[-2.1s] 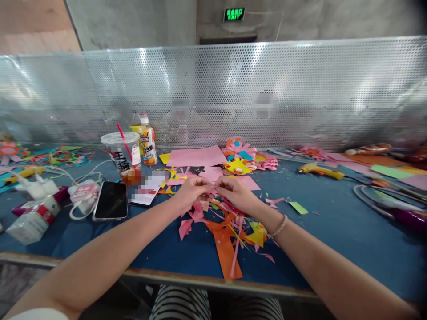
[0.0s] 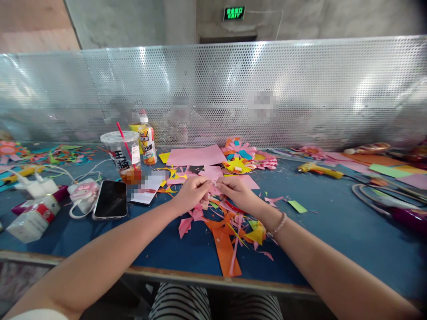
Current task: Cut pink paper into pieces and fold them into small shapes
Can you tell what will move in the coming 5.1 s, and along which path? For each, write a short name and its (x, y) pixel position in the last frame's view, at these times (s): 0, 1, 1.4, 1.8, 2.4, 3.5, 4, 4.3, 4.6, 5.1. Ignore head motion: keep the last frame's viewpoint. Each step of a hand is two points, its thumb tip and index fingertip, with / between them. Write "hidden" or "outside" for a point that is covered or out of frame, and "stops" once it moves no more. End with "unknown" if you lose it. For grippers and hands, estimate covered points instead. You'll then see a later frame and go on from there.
small folded pink paper piece: (214, 188) (214, 189) (212, 188) (213, 187) (212, 186) (198, 176) hidden hidden hidden hidden
left hand: (214, 181)/(208, 194) (214, 180)/(209, 194) (211, 180)/(208, 194) (213, 184)/(209, 194) (215, 184)/(208, 191) (198, 170)/(198, 182) (199, 172)/(193, 184) (194, 169)/(189, 180) (194, 169)/(191, 179) (194, 170)/(196, 177)
right hand: (215, 184)/(221, 194) (215, 186)/(214, 193) (214, 188)/(219, 196) (216, 183)/(219, 193) (216, 183)/(219, 192) (232, 180)/(225, 177) (226, 192)/(223, 188) (226, 192)/(216, 185) (224, 192)/(212, 183) (221, 190)/(213, 183)

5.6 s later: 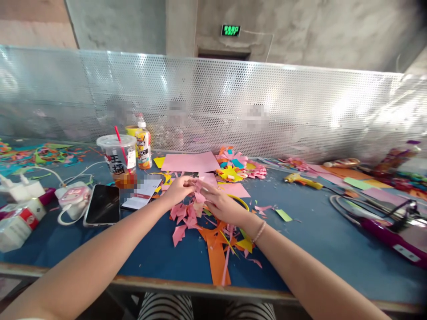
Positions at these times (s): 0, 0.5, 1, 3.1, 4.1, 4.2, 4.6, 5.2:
small folded pink paper piece: (197, 184) (187, 185) hidden hidden hidden hidden hidden hidden
left hand: (197, 188)/(199, 183) (182, 186)/(181, 190) (175, 201)/(174, 203) (182, 199)/(184, 201) (173, 181)/(171, 181) (168, 181)/(169, 180) (176, 188)/(183, 186) (174, 188)/(181, 186)
right hand: (208, 201)/(194, 191) (205, 205)/(197, 203) (205, 205)/(199, 202) (203, 200)/(200, 205) (203, 202)/(201, 205) (210, 194)/(208, 201) (219, 198)/(218, 195) (228, 201)/(227, 196)

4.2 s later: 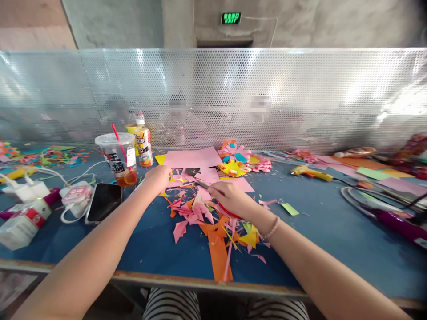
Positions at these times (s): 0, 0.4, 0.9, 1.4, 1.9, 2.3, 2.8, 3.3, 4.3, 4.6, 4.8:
red and yellow handled scissors: (215, 193) (222, 195) (227, 198) (247, 193) (261, 193) (279, 193) stops
rectangular pink paper piece: (240, 184) (240, 184) (240, 184) (240, 184) (240, 184) (232, 186) (237, 171) (205, 179) (212, 196) (209, 189) (207, 180)
left hand: (169, 178)/(170, 177) (177, 185)/(185, 182) (175, 184)/(182, 183) (174, 186)/(183, 184) (175, 186)/(184, 184) (177, 184)/(182, 182) (195, 190)/(192, 193) (199, 179)/(196, 182) (205, 185)/(203, 184) (201, 180)/(198, 180) (198, 175)/(194, 176)
right hand: (211, 190)/(209, 197) (221, 194)/(220, 190) (231, 196)/(229, 191) (248, 188)/(250, 185) unknown

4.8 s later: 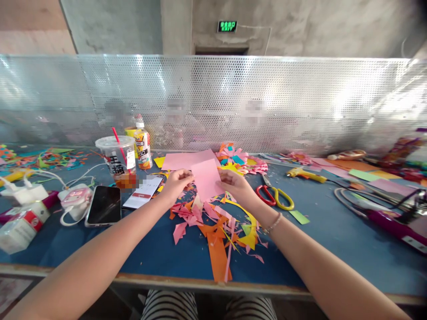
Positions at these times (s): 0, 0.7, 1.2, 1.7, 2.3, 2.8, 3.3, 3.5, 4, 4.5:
rectangular pink paper piece: (207, 180) (218, 189) (210, 189) (210, 188) (203, 191) (205, 189) (210, 195) (210, 195) (206, 195) (206, 196)
left hand: (197, 176)/(193, 178) (206, 184)/(204, 184) (200, 180)/(197, 182) (196, 176)/(195, 179) (195, 176)/(195, 178) (198, 176)/(197, 178) (203, 180)/(201, 181) (202, 181)/(201, 181) (202, 180)/(202, 182) (205, 183)/(204, 181)
right hand: (217, 183)/(214, 175) (210, 186)/(202, 192) (216, 182)/(211, 177) (219, 182)/(211, 179) (213, 199)/(199, 187) (209, 197)/(201, 179) (205, 190)/(206, 195) (204, 192)/(207, 196) (201, 194)/(209, 195) (202, 193)/(213, 194)

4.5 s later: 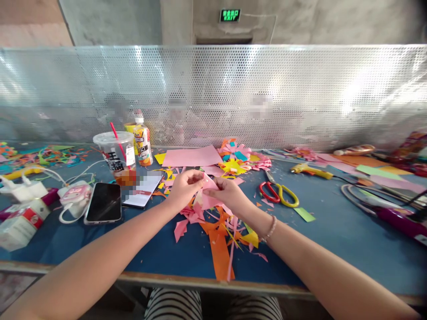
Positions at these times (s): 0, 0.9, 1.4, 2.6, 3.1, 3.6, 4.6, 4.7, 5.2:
left hand: (207, 180)/(206, 177) (212, 184)/(208, 177) (214, 189)/(207, 184) (212, 188)/(212, 189) (211, 189)/(212, 190) (212, 188)/(214, 190) (204, 179)/(207, 180) stops
right hand: (203, 190)/(214, 191) (211, 179)/(207, 175) (211, 179)/(213, 181) (218, 174)/(219, 173) (220, 173)/(220, 173) (220, 173)/(223, 175) (225, 168)/(226, 169) (224, 169)/(226, 168) (217, 176)/(220, 175)

